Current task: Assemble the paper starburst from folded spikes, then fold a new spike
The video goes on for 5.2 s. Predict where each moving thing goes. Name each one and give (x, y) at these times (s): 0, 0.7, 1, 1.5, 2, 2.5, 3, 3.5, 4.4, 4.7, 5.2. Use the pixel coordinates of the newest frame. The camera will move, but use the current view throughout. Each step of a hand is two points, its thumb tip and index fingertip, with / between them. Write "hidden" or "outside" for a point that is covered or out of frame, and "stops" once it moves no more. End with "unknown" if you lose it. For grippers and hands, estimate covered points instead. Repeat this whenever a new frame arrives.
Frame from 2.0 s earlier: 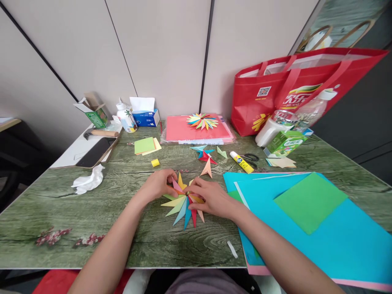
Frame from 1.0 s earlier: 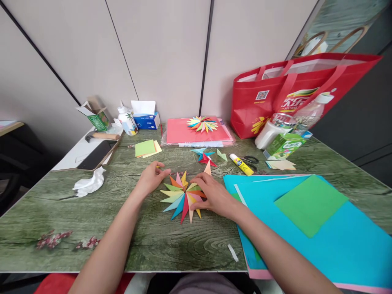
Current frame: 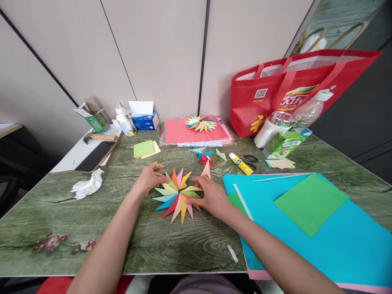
left hand: (174, 179)/(165, 168) (177, 176)/(169, 164) (176, 177)/(172, 172) (184, 190)/(176, 182) (186, 191)/(177, 183) (185, 192)/(178, 185) (184, 192)/(179, 184) (180, 186)/(172, 175) (170, 187)/(165, 188) (169, 190)/(163, 192) (172, 192)/(182, 186)
right hand: (188, 202)/(192, 183) (184, 189)/(190, 171) (185, 187)/(191, 171) (185, 190)/(191, 172) (185, 190)/(191, 175) (184, 192)/(190, 180) (184, 192)/(193, 173) (193, 193)/(201, 168) (186, 215)/(187, 198) (192, 208)/(191, 195) (185, 223)/(179, 210)

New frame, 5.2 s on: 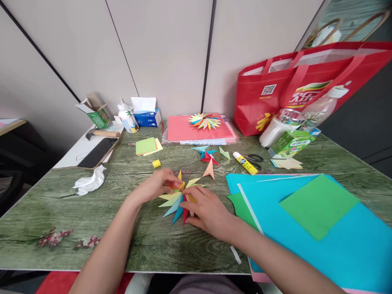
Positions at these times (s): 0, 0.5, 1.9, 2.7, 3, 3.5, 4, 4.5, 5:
left hand: (174, 191)/(185, 185) (174, 191)/(183, 189) (173, 198)/(181, 185) (171, 198)/(181, 188) (173, 198)/(182, 186) (175, 177)/(178, 175) (175, 201)/(183, 187) (165, 179)/(158, 184) (171, 193)/(165, 178)
right hand: (187, 222)/(181, 209) (189, 219)/(183, 207) (188, 219)/(181, 205) (186, 220)/(179, 200) (186, 224)/(181, 198) (208, 173)/(204, 170) (190, 218)/(184, 196) (185, 212)/(184, 181) (185, 195)/(187, 184)

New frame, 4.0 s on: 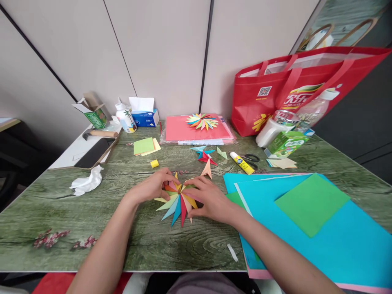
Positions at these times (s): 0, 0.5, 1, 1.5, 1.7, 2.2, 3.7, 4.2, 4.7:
multicolored paper starburst: (180, 197) (179, 197) (182, 199) (183, 193) stops
left hand: (173, 201)/(181, 186) (163, 178)/(156, 184) (169, 193)/(163, 178) (170, 184)/(165, 163) (171, 179)/(165, 164) (179, 183)/(176, 181) (183, 187)/(178, 183) stops
right hand: (188, 217)/(182, 195) (183, 212)/(182, 181) (183, 195)/(185, 184) (188, 184)/(195, 171) (188, 188)/(191, 176) (190, 182)/(194, 170) (187, 182)/(199, 166) (186, 184)/(197, 167) (185, 187)/(198, 164)

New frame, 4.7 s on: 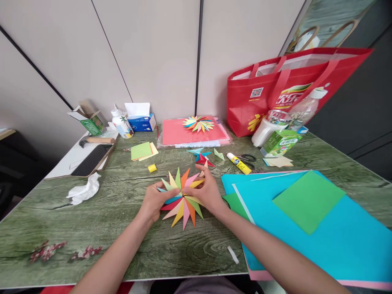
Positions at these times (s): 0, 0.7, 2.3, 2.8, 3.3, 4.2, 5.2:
multicolored paper starburst: (183, 197) (176, 202) (176, 208) (181, 205) stops
peach folded paper spike: (205, 166) (205, 166) (205, 166) (205, 166) (205, 166) (201, 171) (190, 177)
left hand: (181, 190)/(175, 188) (171, 195)/(162, 182) (177, 203)/(185, 190) (173, 202)/(184, 188) (179, 202)/(184, 190) (183, 171)/(185, 171) (192, 182)/(191, 180)
right hand: (183, 191)/(195, 167) (176, 193)/(183, 176) (183, 218)/(174, 202) unknown

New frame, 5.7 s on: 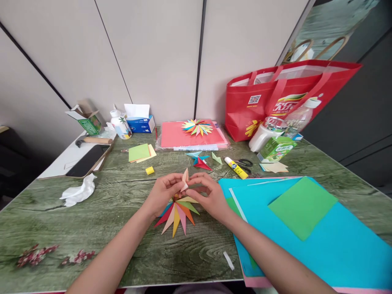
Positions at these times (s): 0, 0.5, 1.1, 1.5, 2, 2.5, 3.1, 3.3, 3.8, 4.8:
peach folded paper spike: (185, 180) (191, 180) (192, 179) (185, 187) (184, 184) (185, 186) stops
left hand: (188, 184)/(189, 181) (189, 184)/(189, 192) (190, 186)/(193, 183) (188, 185)/(187, 187) (187, 184)/(185, 184) (191, 186)/(186, 186) (189, 188)/(187, 187) stops
right hand: (189, 191)/(189, 187) (189, 191)/(192, 182) (190, 191)/(193, 183) (191, 186)/(188, 186) (192, 191)/(187, 190) (192, 196)/(184, 193) (191, 192)/(186, 196) (190, 195)/(186, 196) (189, 193)/(186, 193) (190, 193)/(183, 195)

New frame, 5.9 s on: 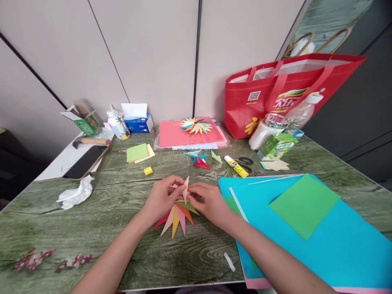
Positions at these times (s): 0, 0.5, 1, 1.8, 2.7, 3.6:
peach folded paper spike: (186, 189) (185, 189) (184, 187) (183, 186) (178, 180) (177, 180)
white tape backing strip: hidden hidden hidden (191, 185) (231, 265) (231, 265)
left hand: (186, 187)/(187, 188) (185, 186)/(185, 186) (186, 186)/(185, 185) (184, 183)/(182, 182) (178, 176)/(176, 176) (177, 176)/(176, 175)
right hand: (189, 197)/(184, 197) (190, 195)/(183, 194) (192, 194)/(187, 196) (193, 182)/(194, 188) (246, 253)/(234, 247) (207, 176)/(204, 172)

